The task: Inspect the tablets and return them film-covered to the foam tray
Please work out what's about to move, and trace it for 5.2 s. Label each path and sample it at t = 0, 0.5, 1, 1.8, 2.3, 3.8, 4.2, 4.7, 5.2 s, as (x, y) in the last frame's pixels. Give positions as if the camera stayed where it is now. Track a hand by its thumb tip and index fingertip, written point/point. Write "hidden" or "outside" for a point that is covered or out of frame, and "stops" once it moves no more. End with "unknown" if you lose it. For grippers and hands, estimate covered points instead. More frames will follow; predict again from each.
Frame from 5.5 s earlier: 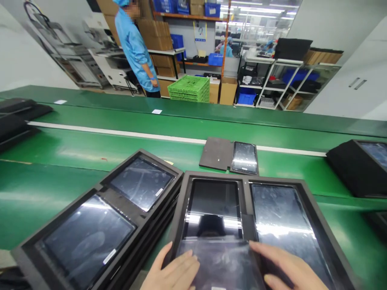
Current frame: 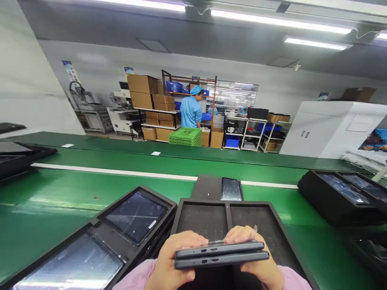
dark grey tablet: (222, 260) (230, 277) (213, 277) (210, 217) (207, 211) stops
dark grey tablet: (220, 249) (226, 264) (209, 263) (215, 217) (212, 210) stops
left hand: (193, 278)/(202, 246) outside/(206, 258) unknown
right hand: (246, 274)/(238, 245) (250, 286)/(241, 254) (234, 280)/(228, 239) (211, 204)/(210, 199) (210, 191)/(210, 187) (210, 189)/(210, 187) (209, 196)/(209, 187) stops

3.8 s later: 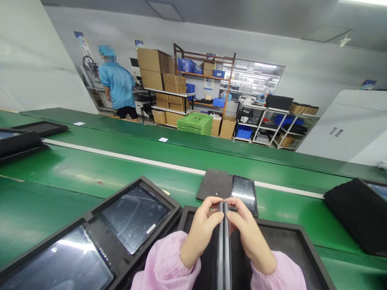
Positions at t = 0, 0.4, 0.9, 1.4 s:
left hand: (222, 214)/(223, 204) (222, 222)/(223, 203) (221, 226)/(223, 202) (221, 225)/(224, 203)
right hand: (227, 212)/(225, 205) (225, 223)/(224, 204) stops

